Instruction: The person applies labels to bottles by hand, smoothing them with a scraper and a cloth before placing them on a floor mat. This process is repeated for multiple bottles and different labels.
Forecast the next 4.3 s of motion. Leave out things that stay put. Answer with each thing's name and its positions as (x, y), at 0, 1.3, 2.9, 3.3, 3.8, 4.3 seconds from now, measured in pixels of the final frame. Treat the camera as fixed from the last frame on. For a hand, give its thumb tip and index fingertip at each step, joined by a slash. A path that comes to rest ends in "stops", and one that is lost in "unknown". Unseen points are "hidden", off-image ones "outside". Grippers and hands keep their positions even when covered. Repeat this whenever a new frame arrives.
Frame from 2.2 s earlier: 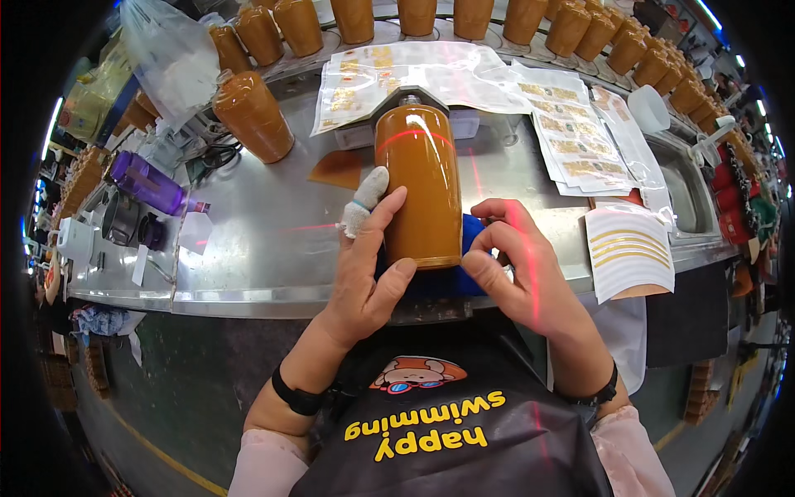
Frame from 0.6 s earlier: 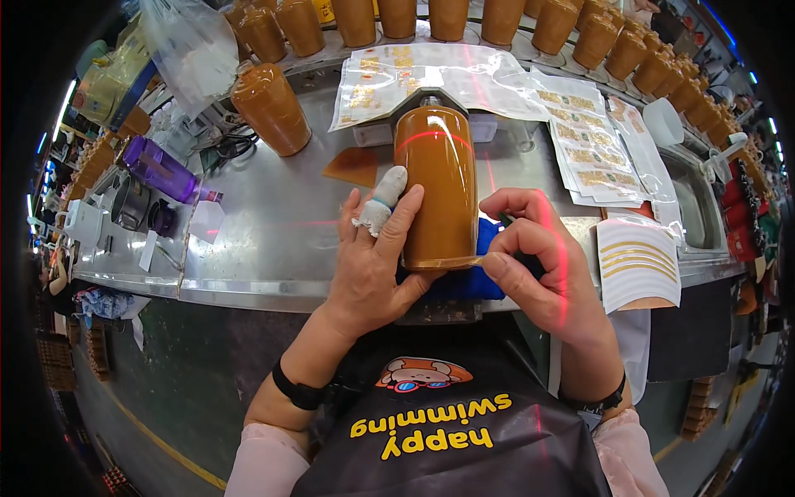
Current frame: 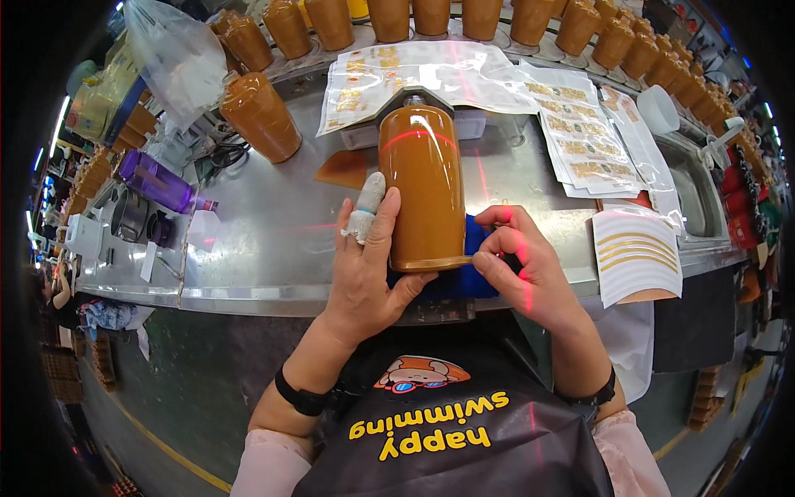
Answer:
green scraper: (507, 258) (519, 265) (483, 295) stops
thin gold strip label: (437, 262) (433, 263) (421, 262) stops
left hand: (435, 273)/(396, 192) (408, 255)/(372, 186) (431, 259)/(375, 172) (430, 261)/(378, 171) (423, 260)/(379, 169) (430, 260)/(377, 169)
right hand: (478, 263)/(486, 259) (516, 248)/(508, 224) (474, 271)/(472, 258) stops

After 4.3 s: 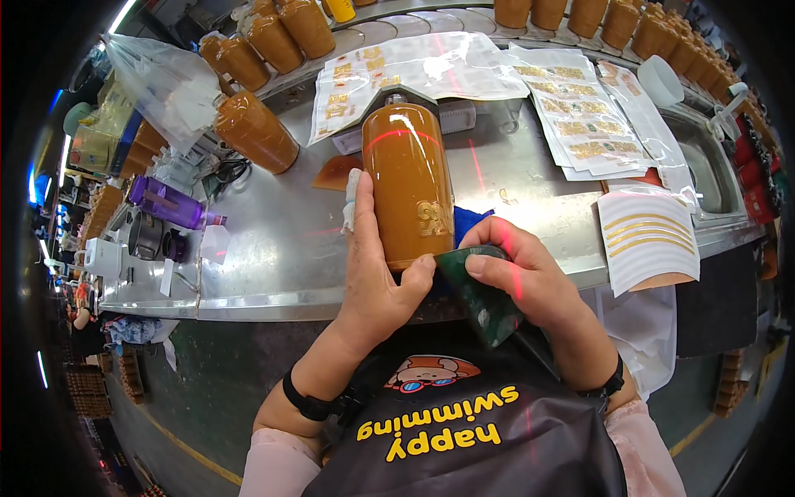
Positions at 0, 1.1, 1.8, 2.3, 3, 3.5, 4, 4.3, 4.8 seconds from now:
green scraper: (479, 294) (499, 281) (485, 280) (494, 279) (473, 254) (468, 262) (465, 266) (465, 263) (531, 225)
thin gold strip label: (407, 262) (434, 260) (425, 260) (423, 260) (421, 259) (418, 262) (411, 263) (409, 260) (405, 277)
left hand: (422, 259)/(362, 173) (411, 279)/(422, 267) (412, 253)/(370, 194) (399, 284)/(392, 258) (422, 271)/(392, 206) (428, 266)/(378, 200) (417, 268)/(368, 204) (423, 269)/(372, 200) (433, 282)/(457, 262)
right hand: (468, 264)/(464, 255) (489, 250)/(489, 240) (473, 251)/(473, 240) (480, 250)/(482, 239) (463, 232)/(471, 219) (456, 236)/(465, 224) (456, 240)/(463, 229) (454, 239)/(461, 230) (531, 210)/(517, 179)

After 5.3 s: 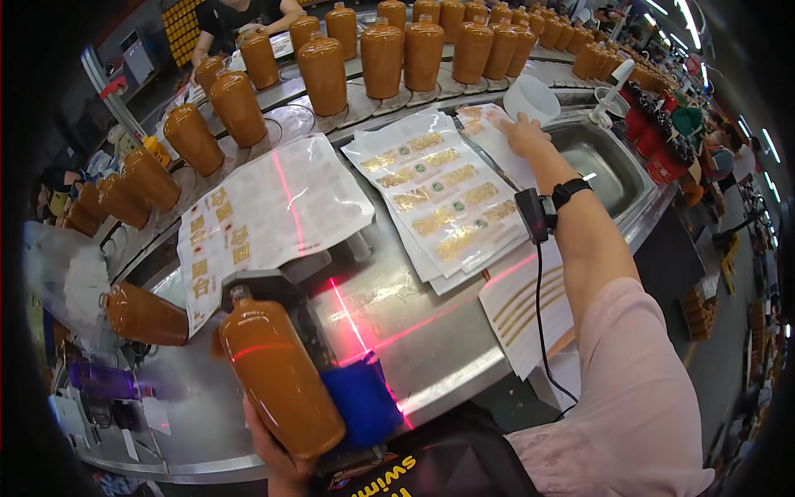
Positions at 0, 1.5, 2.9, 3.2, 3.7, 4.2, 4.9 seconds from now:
green scraper: hidden (453, 178) (363, 342) hidden hidden hidden (366, 342)
thin gold strip label: (319, 446) (335, 438) (327, 430) (324, 437) (325, 437) (328, 433) (324, 429)
gold square-emblem label: (499, 123) (408, 197) (280, 335) (281, 355) (283, 357) (284, 352) (278, 345)
left hand: (312, 441)/(242, 392) (336, 430)/(255, 378) (265, 354)/(237, 307) (280, 367)/(234, 323) (262, 357)/(237, 314) (250, 348)/(237, 307) (255, 351)/(236, 305)
right hand: (511, 133)/(500, 125) (425, 187)/(432, 178) (320, 343)/(327, 325) (340, 368)/(281, 354) (336, 360)/(267, 347) (346, 352)/(281, 323) (349, 344)/(334, 306)

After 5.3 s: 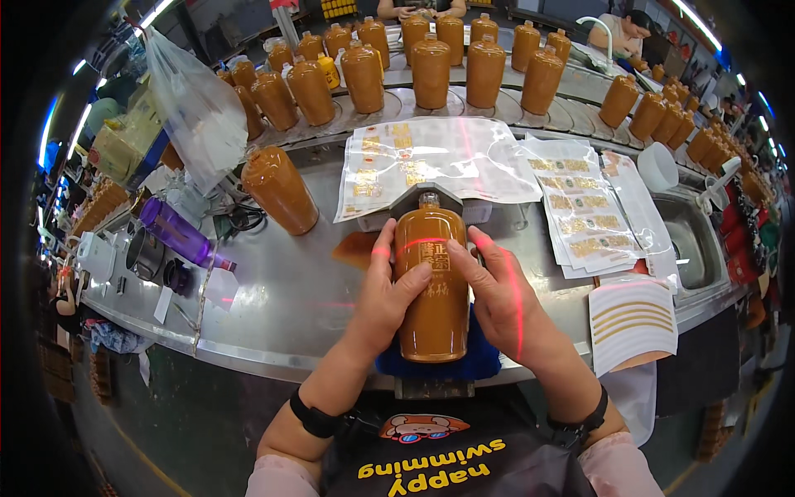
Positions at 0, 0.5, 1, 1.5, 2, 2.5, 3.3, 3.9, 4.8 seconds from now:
green scraper: (476, 260) (475, 258) hidden hidden hidden hidden (490, 233) (427, 310) (417, 278)
left hand: (426, 265)/(398, 224) (421, 256)/(400, 222) (418, 240)/(410, 221) (427, 248)/(408, 220) (420, 235)/(418, 217) (422, 240)/(400, 216) (453, 310)/(448, 246) (433, 361)/(391, 292) (390, 203)/(410, 201)

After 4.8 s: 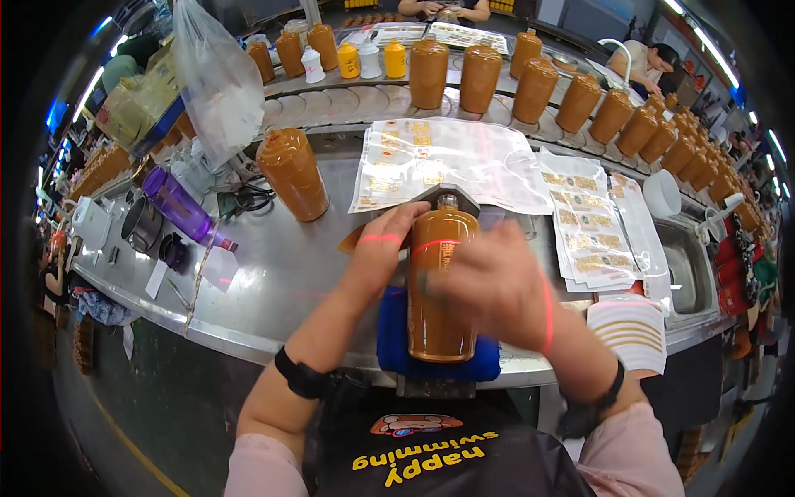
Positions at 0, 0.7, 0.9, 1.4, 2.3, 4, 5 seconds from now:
brown ceramic bottle: (443, 282) (342, 402) (230, 469) (282, 479) (335, 478) hidden hidden
brown ceramic bottle: (292, 174) (292, 174) (292, 174) (292, 174) (292, 174) (434, 287) (437, 297)
green scraper: (435, 283) (596, 246) (474, 285) (355, 294) (376, 282) hidden hidden
gold Chinese-character label: hidden hidden hidden hidden hidden (520, 193) (512, 176)
left hand: (410, 204)/(427, 203) (277, 377)/(276, 346) (185, 473)/(176, 456) (273, 475)/(268, 478) (334, 472)/(329, 475) (449, 274)/(452, 259) (433, 263)/(427, 231)
right hand: (451, 284)/(459, 279) (613, 231)/(597, 199) (483, 273)/(451, 236) (350, 295)/(327, 287) (380, 277)/(356, 264) (481, 263)/(468, 242) (523, 177)/(513, 175)

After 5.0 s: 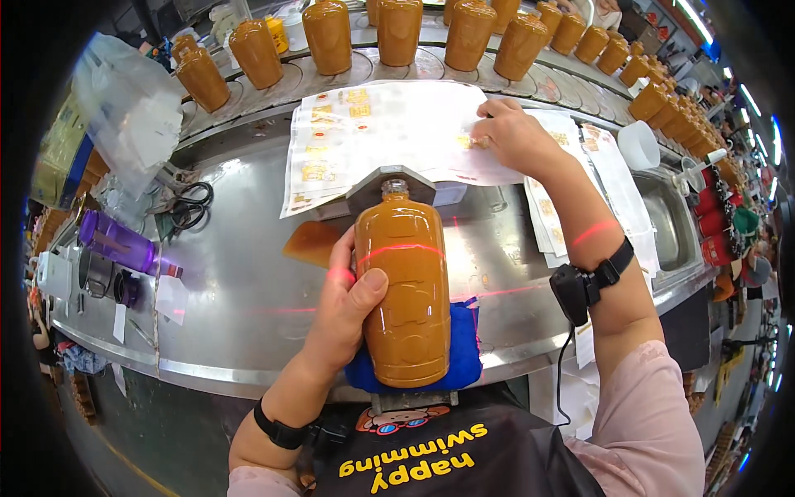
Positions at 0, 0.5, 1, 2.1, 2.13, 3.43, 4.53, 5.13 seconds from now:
gold Chinese-character label: (473, 139) (494, 131) (510, 129) (591, 153) (593, 152) (410, 280) stops
left hand: (385, 272)/(378, 221) (383, 275)/(378, 221) (376, 264)/(379, 226) (396, 380)/(342, 261) (396, 379)/(341, 261) (409, 309)/(358, 234) stops
right hand: (486, 139)/(474, 137) (488, 114)/(489, 106) (505, 118)/(512, 118) (598, 142)/(598, 148) (598, 146)/(600, 150) (408, 235)/(424, 222) (402, 232)/(424, 222) unknown

